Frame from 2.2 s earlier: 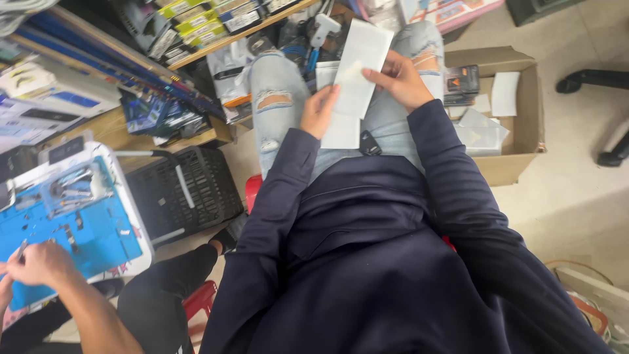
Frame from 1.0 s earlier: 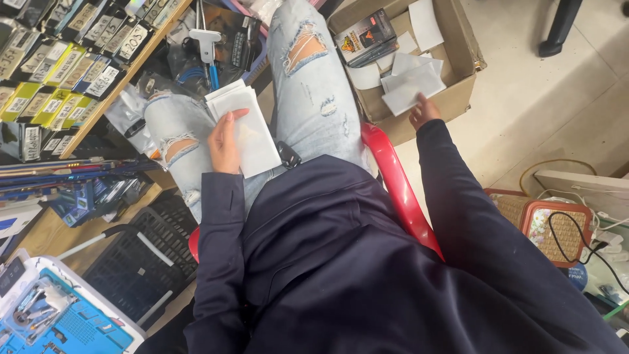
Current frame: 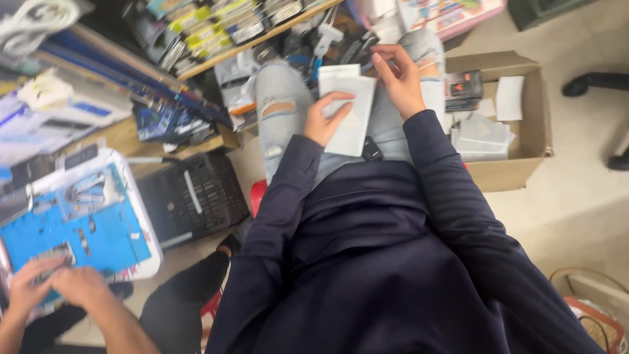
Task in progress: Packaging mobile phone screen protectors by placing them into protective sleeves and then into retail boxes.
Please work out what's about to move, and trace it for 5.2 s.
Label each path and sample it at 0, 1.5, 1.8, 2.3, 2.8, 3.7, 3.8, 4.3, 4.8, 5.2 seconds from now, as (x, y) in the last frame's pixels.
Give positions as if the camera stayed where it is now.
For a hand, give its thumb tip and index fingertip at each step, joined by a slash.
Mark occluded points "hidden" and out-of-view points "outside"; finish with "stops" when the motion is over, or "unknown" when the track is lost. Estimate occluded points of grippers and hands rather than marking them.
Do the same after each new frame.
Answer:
stack of white sleeves: (344, 111) (342, 136) (342, 135) (343, 136) (347, 133) (347, 133) (346, 131) (346, 134) stops
white protective sleeve: (348, 116) (362, 102) (358, 100) (343, 95) (344, 100) (343, 98) (341, 97) (341, 99) (340, 98) (342, 103)
black screen protector with gold logo: hidden (382, 60) (377, 54) (404, 50) (363, 71) (361, 67) (359, 64) (361, 67) (360, 67) (367, 73)
left hand: (350, 103)/(353, 100) (357, 111)/(359, 103) (353, 108)/(357, 100) (338, 97)/(344, 100) (345, 100)/(352, 102) (345, 100)/(351, 103) (342, 98)/(349, 101) (344, 100)/(350, 99) (343, 99)/(342, 113) (347, 103)/(350, 115)
right hand: (375, 57)/(372, 52) (396, 53)/(393, 60) (391, 55)/(401, 73) (434, 37)/(426, 37) (379, 62)/(392, 29) (387, 60)/(385, 31) (368, 72)/(364, 46) (377, 64)/(366, 48) (349, 105)/(338, 77) (378, 60)/(377, 33)

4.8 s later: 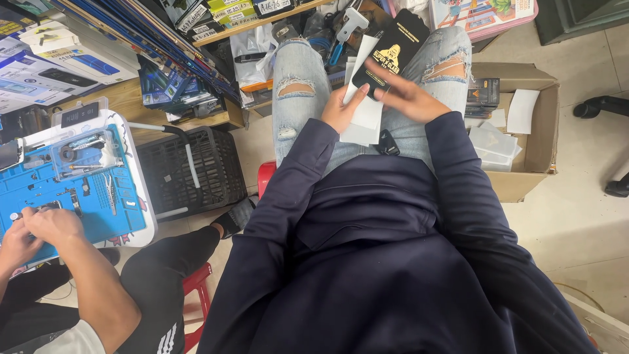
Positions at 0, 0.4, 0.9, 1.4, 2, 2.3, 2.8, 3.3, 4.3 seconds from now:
black screen protector with gold logo: (390, 55) (397, 62) (391, 54) (397, 64) (379, 45) (390, 53) (375, 44) (372, 41) (379, 47)
left hand: (366, 87)/(362, 102) (371, 92)/(371, 105) (366, 87)/(364, 101) (373, 93)/(364, 111) (364, 81)/(364, 97) (366, 88)/(372, 91) (357, 81)/(362, 83) (361, 76)/(362, 90) (360, 83)/(363, 89)
right hand: (375, 93)/(366, 63) (413, 49)/(415, 21) (371, 96)/(358, 71) (420, 46)/(425, 16) (369, 96)/(358, 73) (406, 57)/(401, 34) (378, 80)/(377, 47) (382, 71)/(366, 64) (372, 90)/(359, 71)

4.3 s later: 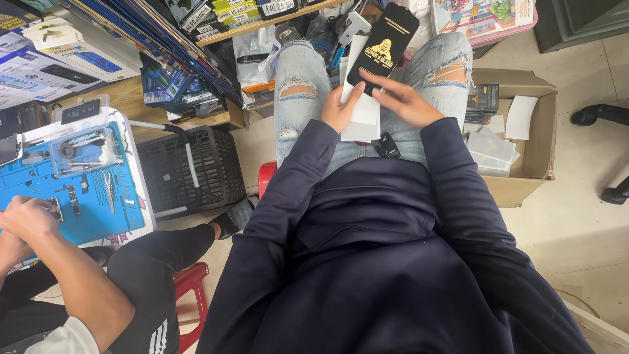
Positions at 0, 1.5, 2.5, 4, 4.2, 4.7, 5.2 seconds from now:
white protective sleeve: (359, 86) (367, 91) (362, 88) (369, 94) (369, 93) (364, 89) (365, 89)
black screen protector with gold logo: (382, 50) (395, 61) (386, 52) (398, 65) (398, 66) (391, 56) (392, 55)
left hand: (362, 85)/(365, 92) (371, 92)/(376, 95) (364, 86)/(369, 92) (373, 95)/(376, 103) (374, 96)/(378, 101) (367, 89)/(373, 92) (369, 90)/(373, 93)
right hand: (374, 92)/(362, 73) (405, 62)/(391, 46) (403, 64)/(395, 43) (420, 51)/(423, 23) (414, 53)/(426, 19) (373, 89)/(371, 55) (396, 69)/(381, 59)

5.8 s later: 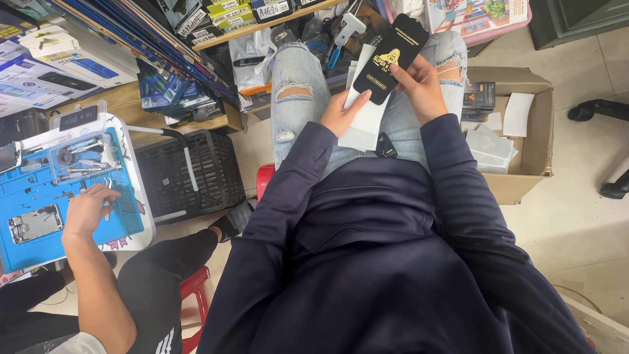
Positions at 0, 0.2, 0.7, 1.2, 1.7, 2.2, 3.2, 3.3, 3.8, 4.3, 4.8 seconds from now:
stack of white sleeves: (363, 128) (361, 130) (356, 105) (358, 107) (357, 106) (357, 107) (352, 102) (358, 114) (361, 100) stops
white protective sleeve: (365, 94) (374, 107) (364, 112) (369, 116) (369, 115) (368, 114) (370, 103) (384, 90) (460, 49) (521, 132) (503, 149)
black screen protector with gold logo: (391, 60) (396, 58) (417, 49) (420, 43) (398, 58) (391, 68) hidden hidden hidden hidden hidden
left hand: (368, 94)/(373, 97) (365, 87)/(375, 94) (366, 93)/(371, 93) (374, 101)/(378, 97) (371, 96)/(378, 94) (371, 97)/(377, 95) (364, 90)/(370, 87) (369, 95)/(372, 93) (359, 83)/(370, 88) stops
right hand: (393, 66)/(392, 57) (399, 65)/(399, 58) (420, 51)/(423, 39) (420, 50)/(424, 38) (402, 63)/(417, 76) (400, 63)/(412, 34) (383, 78)/(382, 68) (399, 63)/(401, 54) (457, 49)/(454, 44) (525, 146)/(517, 141) (500, 162)/(498, 164)

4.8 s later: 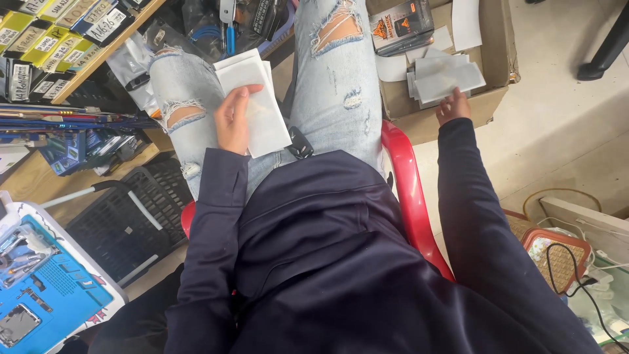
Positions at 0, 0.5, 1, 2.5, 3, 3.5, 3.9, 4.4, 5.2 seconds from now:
stack of white sleeves: (254, 104) (253, 105) (250, 108) (256, 130) (255, 130) (259, 131) (264, 134) (266, 140) (256, 126)
white protective sleeve: (449, 81) (418, 103) stops
white protective sleeve: (254, 108) (253, 109) (257, 111) (268, 99) (267, 100) (271, 98) (253, 89) (257, 104) (232, 96)
black screen protector with gold logo: hidden hidden hidden hidden (270, 37) (296, 25) outside (271, 59) (205, 51)
left hand: (244, 88)/(259, 87) (242, 98)/(251, 78) (250, 96)/(237, 74) (267, 110)/(267, 90) (264, 108)/(265, 88) (264, 108)/(272, 97) (248, 95)/(254, 84) (255, 103)/(268, 90) (218, 88)/(235, 80)
right hand: (456, 88)/(456, 90) (438, 30)/(440, 33) (259, 59)/(260, 35) (271, 50)/(274, 55) (275, 44)/(296, 57) (309, 1)/(322, 23) outside (280, 36)/(277, 6) (237, 119)/(214, 95)

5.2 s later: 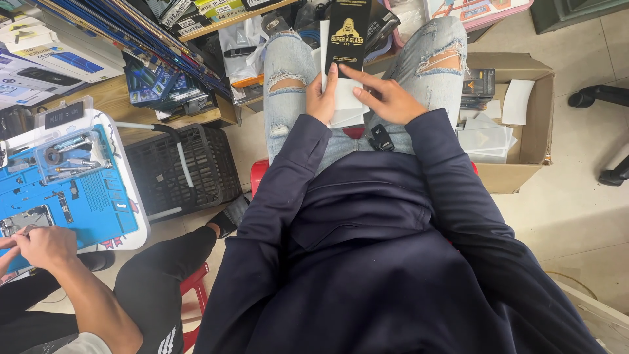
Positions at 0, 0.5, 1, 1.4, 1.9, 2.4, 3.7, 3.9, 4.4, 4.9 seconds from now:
stack of white sleeves: (346, 110) (354, 116) (354, 116) (352, 116) (355, 121) (351, 113) (354, 115) stops
white protective sleeve: (339, 79) (351, 77) (351, 76) (349, 76) (360, 86) (350, 77) (352, 78) (358, 82) (355, 81) (353, 79)
black screen protector with gold logo: (347, 32) (378, 45) (378, 46) (372, 42) (387, 56) (369, 40) (378, 45) (387, 54) (380, 51) (381, 47)
left hand: (335, 67)/(344, 68) (354, 78)/(358, 91) (355, 78)/(359, 89) (351, 75)/(357, 83) (362, 85)/(368, 89) (353, 71)/(352, 92) (356, 78)/(360, 87) (362, 84)/(368, 86) (358, 81)/(365, 84) (358, 79)/(352, 97)
right hand: (355, 91)/(341, 67) (401, 44)/(394, 21) (382, 60)/(378, 28) (372, 75)/(358, 59) (400, 44)/(407, 10) (361, 90)/(348, 69) (382, 61)/(364, 56) (403, 41)/(390, 25) (375, 66)/(375, 30) (381, 61)/(363, 55)

